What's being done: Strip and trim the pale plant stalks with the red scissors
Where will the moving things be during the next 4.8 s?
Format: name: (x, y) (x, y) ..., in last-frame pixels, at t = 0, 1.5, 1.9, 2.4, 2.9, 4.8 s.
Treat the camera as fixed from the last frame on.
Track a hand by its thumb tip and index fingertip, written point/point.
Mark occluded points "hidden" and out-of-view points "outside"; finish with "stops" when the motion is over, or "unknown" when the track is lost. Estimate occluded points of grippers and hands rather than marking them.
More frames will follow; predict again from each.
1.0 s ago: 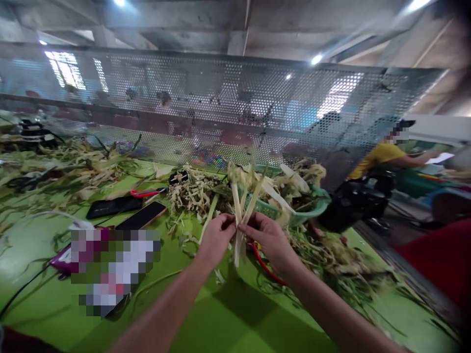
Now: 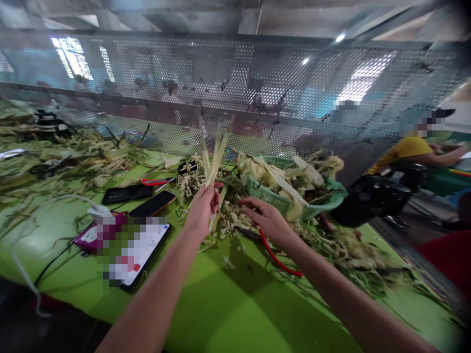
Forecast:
bunch of pale plant stalks: (213, 171) (237, 195) (238, 195) (240, 197) (236, 195) (246, 196)
left hand: (219, 187)/(223, 188) (249, 211)/(242, 207) (248, 210)/(240, 204) (253, 212)/(248, 207) (240, 210)/(243, 208) (245, 209)/(247, 214)
right hand: (243, 208)/(235, 204) (244, 216)/(246, 215) (248, 214)/(249, 209) (250, 217)/(244, 210) (251, 214)/(251, 206) (253, 212)/(255, 214)

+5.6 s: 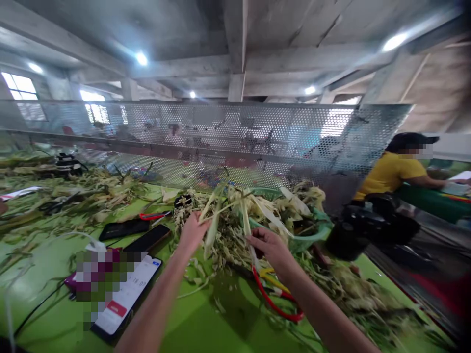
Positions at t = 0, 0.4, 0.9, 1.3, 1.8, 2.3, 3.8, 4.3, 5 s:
bunch of pale plant stalks: (213, 214) (225, 213) (235, 228) (233, 230) (230, 229) (227, 224) (259, 248) (247, 239) (244, 235)
scissors with red and yellow handles: (270, 288) (270, 288) (270, 288) (270, 288) (270, 288) (270, 288) (270, 288) (268, 288) (283, 276)
left hand: (211, 219)/(206, 216) (231, 220)/(233, 223) (239, 238)/(244, 234) (239, 236)/(247, 232) (238, 237)/(245, 231) (236, 235)/(245, 232) (253, 243)/(256, 253) (245, 238)/(242, 248) (241, 236)/(240, 247)
right hand: (245, 235)/(251, 242) (251, 229)/(254, 235) (240, 242)/(239, 241) (239, 244)/(240, 243) (238, 247)/(236, 244) (232, 253)/(233, 254) (284, 239)/(280, 251) (272, 281)/(268, 275) (284, 280)/(272, 258)

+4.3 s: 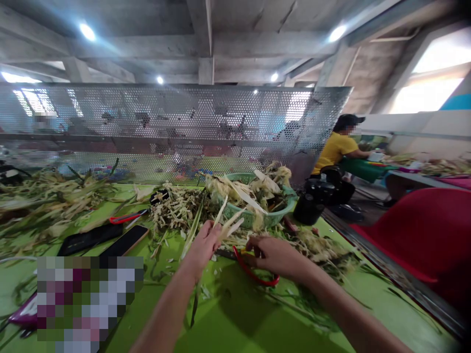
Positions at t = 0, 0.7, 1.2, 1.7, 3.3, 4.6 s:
bunch of pale plant stalks: (227, 224) (224, 220) (224, 218) (232, 228) (221, 217) (219, 218)
scissors with red and yellow handles: (249, 264) (261, 250) (271, 243) (272, 246) hidden (265, 246)
left hand: (225, 223)/(223, 233) (221, 222)/(221, 232) (218, 221)/(218, 239) (227, 233)/(225, 244) (221, 225)/(218, 235) (220, 225)/(217, 235)
right hand: (252, 257)/(248, 252) (262, 253)/(251, 236) (267, 242)/(253, 225) (268, 246)/(251, 230) unknown

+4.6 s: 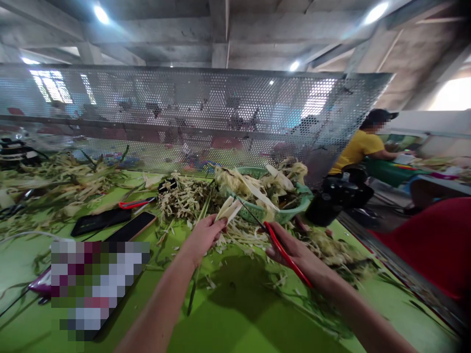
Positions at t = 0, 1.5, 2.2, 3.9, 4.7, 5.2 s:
bunch of pale plant stalks: (228, 211) (256, 233) (261, 237) hidden hidden hidden
scissors with red and yellow handles: (277, 243) (265, 259) stops
bunch of pale green plant stalks: hidden hidden hidden (260, 206) (236, 200) (216, 191)
left hand: (229, 218)/(225, 228) (255, 240)/(253, 247) (259, 244)/(257, 255) (190, 195)/(189, 209) (251, 231)/(260, 231) (220, 219)/(224, 230)
right hand: (266, 249)/(260, 225) (266, 234)/(261, 236) (272, 231)/(272, 233) (291, 220)/(287, 226) (246, 238)/(244, 238) (232, 213)/(235, 218)

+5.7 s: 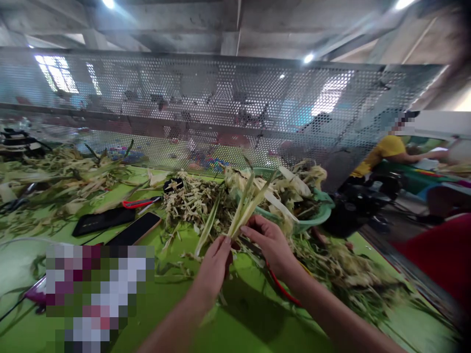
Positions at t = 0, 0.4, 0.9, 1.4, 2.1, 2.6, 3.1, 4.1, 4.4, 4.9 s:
bunch of pale green plant stalks: (245, 208) (246, 208) (242, 219) (241, 220) (247, 221) (246, 222) (244, 224) (246, 219) (265, 220) (259, 221)
left hand: (230, 236)/(236, 246) (231, 238)/(234, 245) (228, 239)/(230, 238) (234, 240)/(235, 243) (234, 240)/(237, 244) (232, 238)/(236, 245) (234, 241)/(237, 245) (238, 243)/(238, 237) (245, 250)/(243, 237) (250, 261)/(250, 242)
right hand: (241, 226)/(243, 231) (242, 228)/(241, 227) (243, 227)/(243, 229) (241, 231)/(241, 228) (240, 233)/(244, 229) (241, 231)/(242, 229) (243, 227)/(242, 226) (240, 229)/(242, 221) (245, 231)/(243, 230) (239, 236)/(239, 239)

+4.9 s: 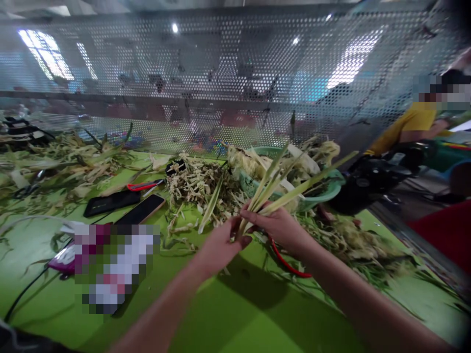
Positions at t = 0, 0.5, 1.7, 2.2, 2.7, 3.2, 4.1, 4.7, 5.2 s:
bunch of pale green plant stalks: (263, 197) (260, 184) (244, 192) (243, 191) (241, 192) (240, 194) (234, 195) (211, 198) (213, 195)
left hand: (253, 236)/(253, 219) (244, 220)/(249, 236) (242, 221)/(245, 226) (238, 218)/(240, 228) (238, 217)/(238, 228) (240, 221)/(238, 225) (237, 217)/(237, 213) (220, 206)/(218, 210) (220, 207)/(221, 209)
right hand: (242, 212)/(242, 216) (250, 214)/(245, 198) (244, 213)/(242, 211) (245, 211)/(248, 214) (248, 205)/(249, 214) (253, 200)/(252, 205) (241, 219)/(242, 225) (237, 224)/(236, 229) (233, 222)/(238, 232)

